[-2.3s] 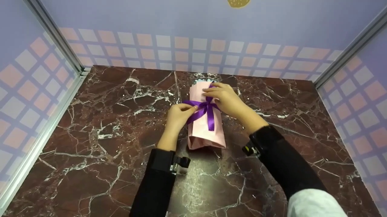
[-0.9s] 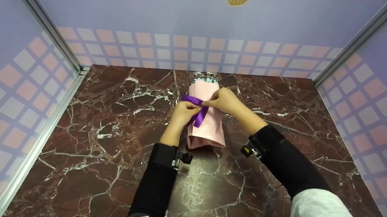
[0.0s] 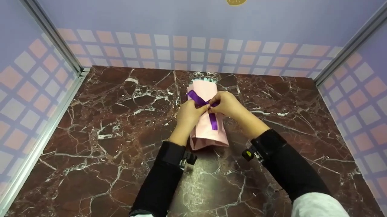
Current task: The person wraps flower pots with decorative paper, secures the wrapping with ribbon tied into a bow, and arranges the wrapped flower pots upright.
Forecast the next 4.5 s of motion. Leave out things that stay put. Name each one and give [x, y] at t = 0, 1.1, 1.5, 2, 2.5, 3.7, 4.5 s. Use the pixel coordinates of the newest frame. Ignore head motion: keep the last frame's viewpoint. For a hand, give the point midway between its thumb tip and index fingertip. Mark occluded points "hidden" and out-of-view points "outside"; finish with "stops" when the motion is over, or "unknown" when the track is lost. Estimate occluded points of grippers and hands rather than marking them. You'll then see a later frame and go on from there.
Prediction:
left hand: [202, 105] [202, 102] [203, 103] [198, 103] [194, 112] [189, 119] [193, 112]
right hand: [207, 106] [208, 107] [209, 108] [209, 107] [221, 107] [227, 104] [213, 117]

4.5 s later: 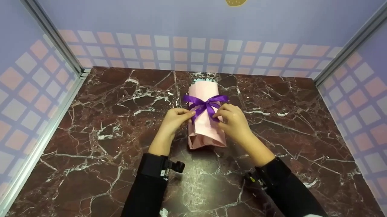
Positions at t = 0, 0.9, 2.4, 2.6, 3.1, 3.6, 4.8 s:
flower pot wrapped in pink paper: [206, 114] [206, 114] [205, 114] [206, 115] [207, 102] [211, 90] [216, 95]
purple satin ribbon bow: [206, 105] [207, 105] [207, 107] [207, 107] [208, 104] [211, 105] [214, 115]
left hand: [193, 113] [189, 109] [201, 105] [201, 105] [201, 98] [200, 90] [203, 96]
right hand: [213, 118] [218, 108] [207, 106] [208, 105] [210, 99] [214, 93] [218, 101]

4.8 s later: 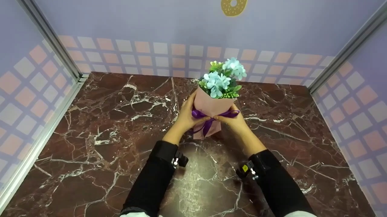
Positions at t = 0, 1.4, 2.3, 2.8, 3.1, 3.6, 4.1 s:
flower pot wrapped in pink paper: [213, 101] [208, 109] stops
purple satin ribbon bow: [211, 121] [203, 127] stops
left hand: [201, 102] [196, 112] [196, 110] [198, 112] [198, 112] [200, 111] [192, 108]
right hand: [215, 107] [209, 117] [208, 114] [208, 116] [208, 117] [208, 116] [213, 110]

